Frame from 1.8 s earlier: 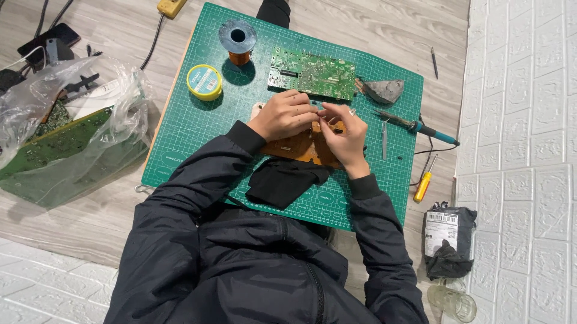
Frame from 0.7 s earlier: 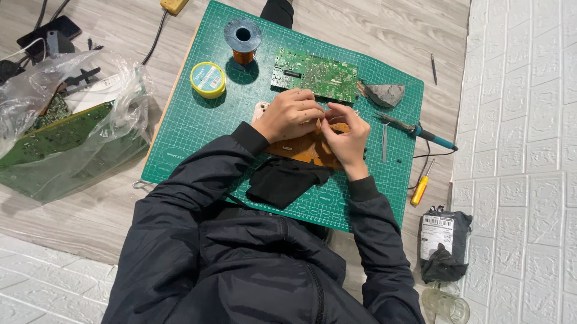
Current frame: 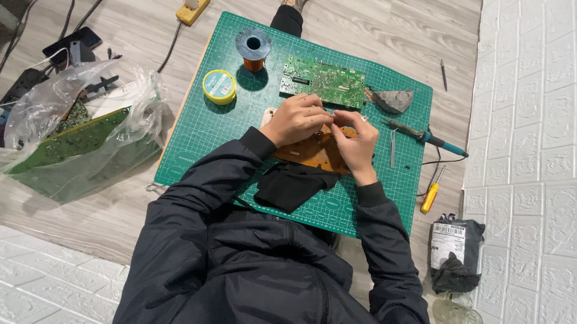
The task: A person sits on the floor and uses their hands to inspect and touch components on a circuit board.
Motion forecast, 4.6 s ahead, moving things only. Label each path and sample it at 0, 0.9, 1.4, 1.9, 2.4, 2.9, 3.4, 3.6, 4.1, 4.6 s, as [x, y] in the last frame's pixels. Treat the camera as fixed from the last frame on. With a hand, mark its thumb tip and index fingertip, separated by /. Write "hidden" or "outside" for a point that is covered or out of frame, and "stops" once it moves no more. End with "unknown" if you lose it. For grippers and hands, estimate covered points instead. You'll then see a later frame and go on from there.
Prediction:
left hand: [330, 116]/[330, 119] [327, 119]/[331, 117] [328, 123]/[330, 111] [330, 118]/[332, 113] [328, 118]/[330, 113] [326, 116]/[333, 110] [324, 118]/[334, 108] stops
right hand: [332, 122]/[334, 111] [333, 122]/[341, 107] [332, 125]/[345, 115] [333, 120]/[346, 106] [333, 120]/[347, 108] [336, 118]/[346, 105] [330, 118]/[336, 109] [332, 118]/[338, 108] stops

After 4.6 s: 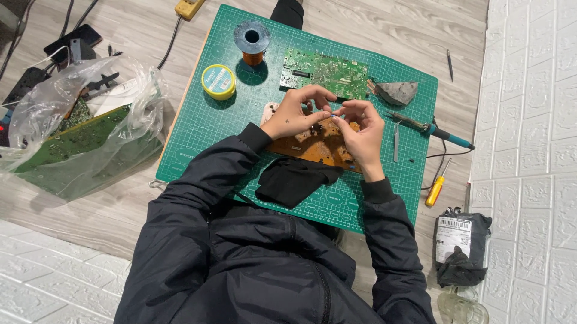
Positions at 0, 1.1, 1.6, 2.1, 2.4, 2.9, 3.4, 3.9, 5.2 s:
left hand: [330, 114]/[334, 101] [328, 111]/[336, 102] [326, 114]/[340, 96] [325, 112]/[338, 93] [326, 114]/[335, 92] [325, 121]/[334, 100] [325, 117]/[333, 101] [323, 116]/[331, 100] [329, 117]/[329, 114]
right hand: [331, 118]/[342, 103] [333, 113]/[341, 96] [333, 114]/[348, 89] [329, 116]/[348, 88] [328, 116]/[343, 92] [326, 124]/[338, 106] [327, 121]/[342, 107] [329, 119]/[342, 104] [332, 119]/[335, 112]

